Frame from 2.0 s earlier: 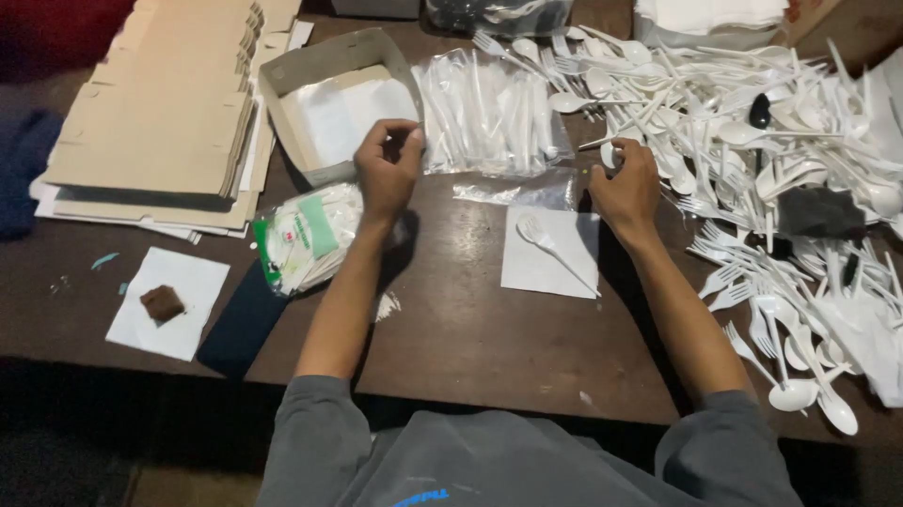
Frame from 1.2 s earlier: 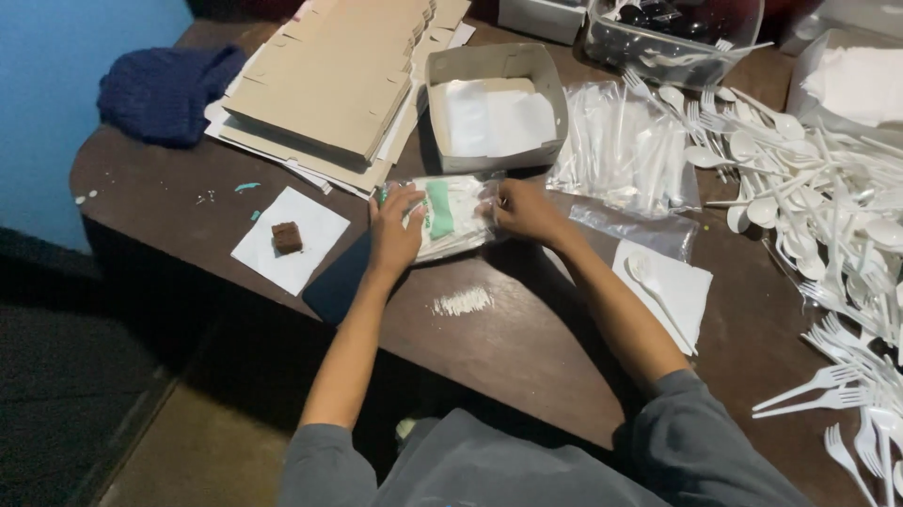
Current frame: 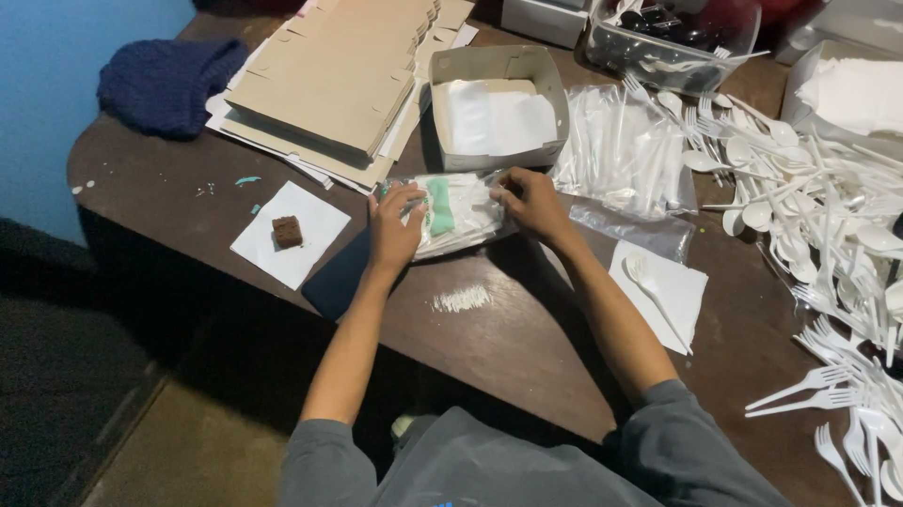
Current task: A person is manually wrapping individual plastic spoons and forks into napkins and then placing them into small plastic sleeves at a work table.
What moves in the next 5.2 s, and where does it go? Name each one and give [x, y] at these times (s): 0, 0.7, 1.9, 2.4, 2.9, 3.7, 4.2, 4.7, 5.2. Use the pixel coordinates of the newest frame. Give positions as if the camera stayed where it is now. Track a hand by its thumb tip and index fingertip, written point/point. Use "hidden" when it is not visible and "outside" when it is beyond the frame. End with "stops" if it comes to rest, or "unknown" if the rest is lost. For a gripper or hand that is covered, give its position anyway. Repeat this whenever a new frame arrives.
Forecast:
paper-wrapped toothpick: hidden [583, 199] [706, 287] stops
white paper napkin: [659, 293] [659, 293] [659, 293] [675, 302] [678, 300] [654, 293] [649, 303] [646, 309] [647, 311]
left hand: [422, 205]/[426, 196] [425, 206]/[426, 199] [416, 190]/[414, 189] [673, 291]/[675, 288] [666, 298]/[665, 297] [648, 302]/[650, 301] [667, 285]/[670, 280] [649, 286]/[654, 287] [650, 289]/[662, 285]
right hand: [494, 193]/[496, 187] [591, 196]/[586, 197] [675, 242]/[674, 221] [699, 290]/[718, 278] [709, 289]/[731, 251] [666, 314]/[676, 279] [663, 311]/[666, 288] [670, 302]/[683, 283] [670, 316]/[674, 290]

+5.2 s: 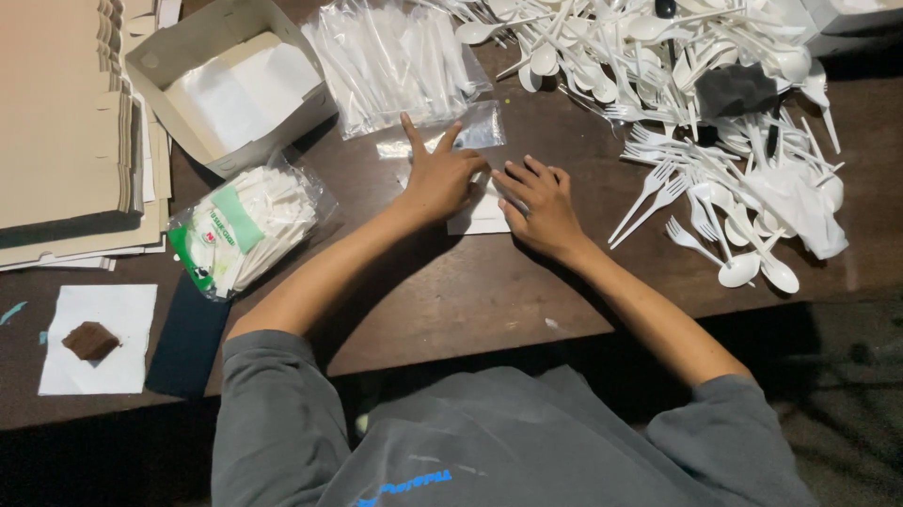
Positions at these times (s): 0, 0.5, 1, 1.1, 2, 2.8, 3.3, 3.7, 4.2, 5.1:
white paper napkin: [483, 208] [488, 205] [483, 206] [479, 207] [490, 208] [486, 208] [494, 193] [496, 182] [499, 166] [500, 169]
left hand: [473, 187]/[482, 177] [473, 190]/[485, 178] [473, 187]/[485, 177] [475, 186]/[485, 177] [478, 186]/[487, 175] [485, 191]/[497, 184] [487, 182]/[494, 165] [495, 175]/[500, 152] [484, 160]/[486, 138] [506, 162]/[506, 152]
right hand: [502, 202]/[492, 176] [513, 203]/[514, 201] [496, 192]/[506, 187] [491, 193]/[499, 192] [526, 210]/[533, 214] [505, 203]/[513, 194] [509, 180]/[508, 174] [514, 166]/[516, 162] [522, 153]/[518, 146] [523, 157]/[508, 151]

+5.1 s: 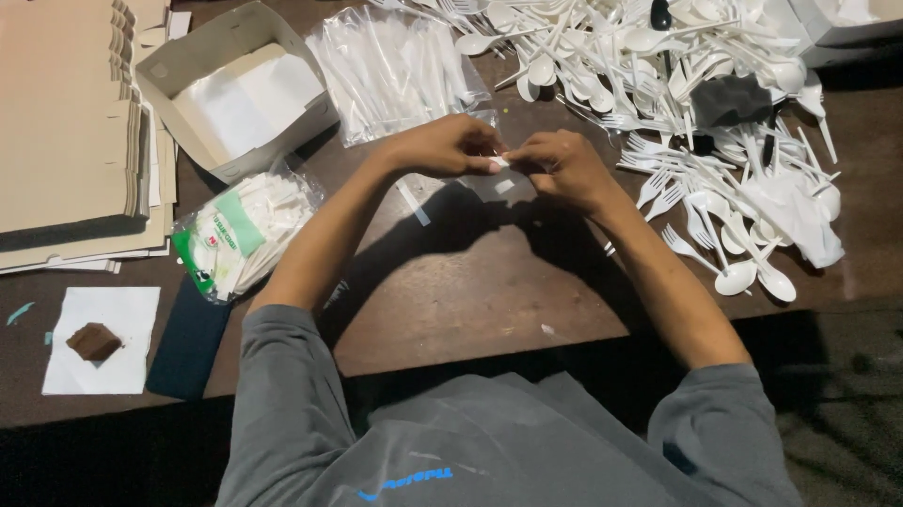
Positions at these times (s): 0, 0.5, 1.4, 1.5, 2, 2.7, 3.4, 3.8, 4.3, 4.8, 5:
white paper napkin: [498, 177] [491, 179] [486, 174] [486, 173] [479, 175] [480, 168] [477, 165] [490, 184] [508, 178] [502, 186] [503, 196]
left hand: [503, 171]/[503, 162] [493, 176]/[510, 150] [489, 159]/[487, 176] [490, 165]/[490, 174] [486, 182]/[477, 180] [480, 177]/[478, 163] [475, 178]/[477, 153] [481, 189]/[483, 177] [418, 132]/[422, 125] [386, 151]/[360, 123] [385, 157]/[341, 120]
right hand: [521, 166]/[505, 160] [510, 167]/[504, 156] [508, 158]/[515, 155] [505, 162]/[512, 156] [498, 176]/[498, 173] [490, 181]/[494, 167] [502, 183]/[500, 173] [506, 190]/[501, 182] [517, 200]/[515, 197] [509, 200]/[515, 199] [515, 181]/[523, 179]

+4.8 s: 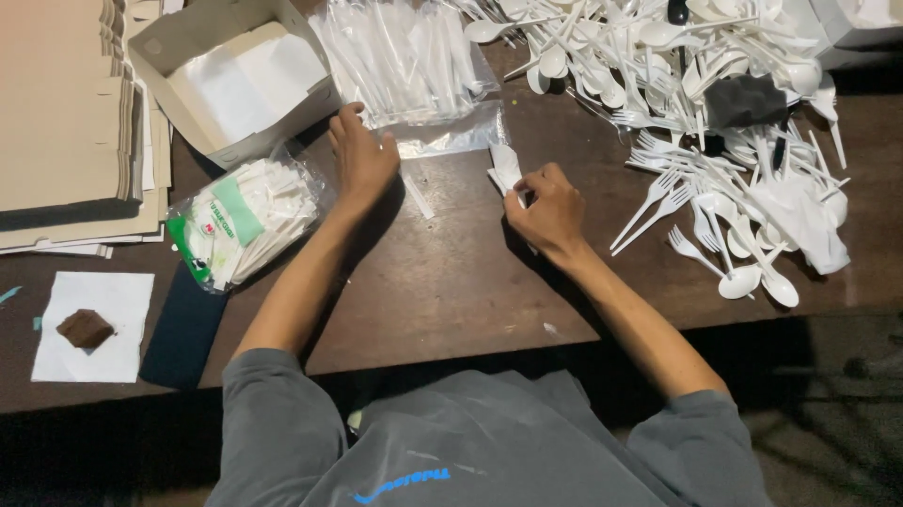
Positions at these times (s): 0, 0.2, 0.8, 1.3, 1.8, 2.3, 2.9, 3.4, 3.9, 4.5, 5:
clear plastic sleeve: [443, 138] [439, 134] [396, 104] [337, 80] [356, 95] [376, 82] [391, 68] [398, 125] [379, 130] [364, 100] [391, 129]
left hand: [388, 139]/[361, 108] [386, 145]/[342, 104] [392, 122]/[362, 72] [414, 91]/[409, 45] [429, 92]/[407, 87] [424, 102]/[419, 103] [412, 115]/[401, 101] [420, 94]/[427, 103] [432, 82]/[437, 65] [405, 43]/[406, 83] [418, 113]/[426, 58]
right hand: [513, 194]/[518, 193] [520, 175]/[528, 173] [458, 130]/[466, 96] [418, 81]/[423, 76] [426, 81]/[425, 58] [463, 53]/[458, 53] [467, 51]/[480, 6] [451, 70]/[454, 15] [431, 74]/[440, 32] [441, 94]/[419, 47] [430, 91]/[418, 93]

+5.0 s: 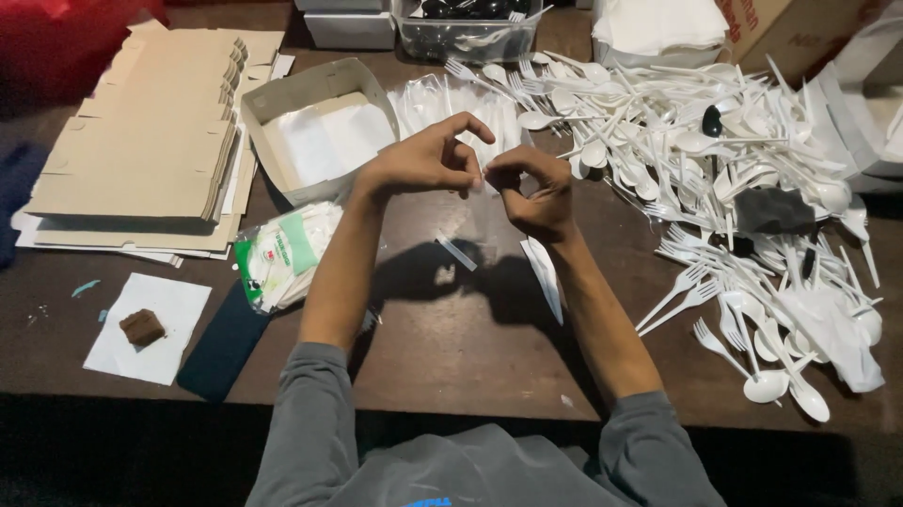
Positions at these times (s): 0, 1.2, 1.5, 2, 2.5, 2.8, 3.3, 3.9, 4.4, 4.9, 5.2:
white paper napkin: [543, 273] [543, 273] [543, 273] [544, 260] [542, 253] [545, 225] [613, 141] [559, 160] [550, 165] [539, 178] [507, 191]
clear plastic sleeve: [484, 214] [494, 186] [515, 194] [511, 202] [508, 203] [503, 202] [505, 198] [491, 216] [494, 217] [489, 218] [484, 218]
left hand: [477, 187]/[492, 144] [509, 217]/[512, 163] [516, 215]/[512, 190] [518, 221]/[511, 193] [515, 221]/[512, 194] [515, 221]/[508, 193] [519, 211]/[508, 191] [516, 218]/[510, 192] [527, 219]/[523, 201] [518, 215]/[511, 200] [516, 216]/[513, 189]
right hand: [492, 171]/[482, 172] [519, 163]/[527, 123] [538, 162]/[551, 146] [540, 262]/[557, 267] [537, 256]/[553, 263] [543, 239]/[557, 230] [601, 136]/[620, 128] [541, 172]/[566, 158] [522, 181]/[545, 163] [562, 157]/[567, 151] [528, 173]/[539, 163]

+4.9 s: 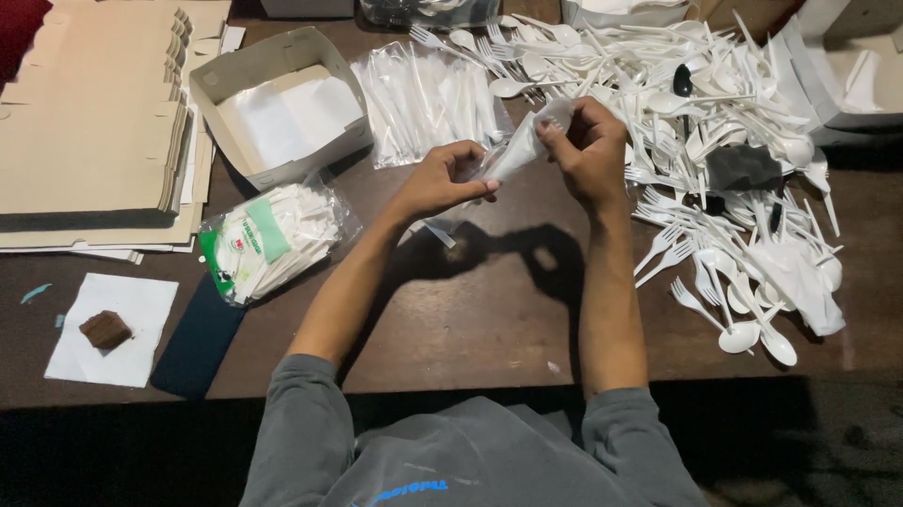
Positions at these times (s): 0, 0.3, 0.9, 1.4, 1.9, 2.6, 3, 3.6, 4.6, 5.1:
paper-wrapped toothpick: [440, 234] [440, 234] [440, 234] [440, 234] [440, 234] [440, 234] [440, 234] [430, 238] [562, 78] [544, 95]
white paper napkin: [519, 148] [487, 164] [473, 176] [487, 169] [499, 156] [500, 137] [473, 166] [392, 218] [514, 154] [516, 141]
clear plastic sleeve: [468, 194] [463, 195] [459, 196] [479, 182] [489, 168] [493, 151] [472, 176] [399, 226] [506, 169] [504, 158]
left hand: [499, 189]/[490, 174] [496, 190]/[491, 162] [496, 189]/[495, 163] [497, 215]/[500, 164] [496, 197]/[491, 175] [495, 182]/[490, 168] [484, 171]/[478, 152] [402, 210]/[391, 195] [520, 167]/[513, 155] [520, 163]/[509, 148]
right hand: [540, 125]/[545, 119] [506, 145]/[517, 133] [487, 169]/[499, 170] [519, 124]/[516, 120] [524, 115]/[525, 124] [514, 119]/[524, 96] [481, 142]/[492, 135] [423, 222]/[437, 216] [590, 64]/[591, 64] [564, 80]/[571, 73]

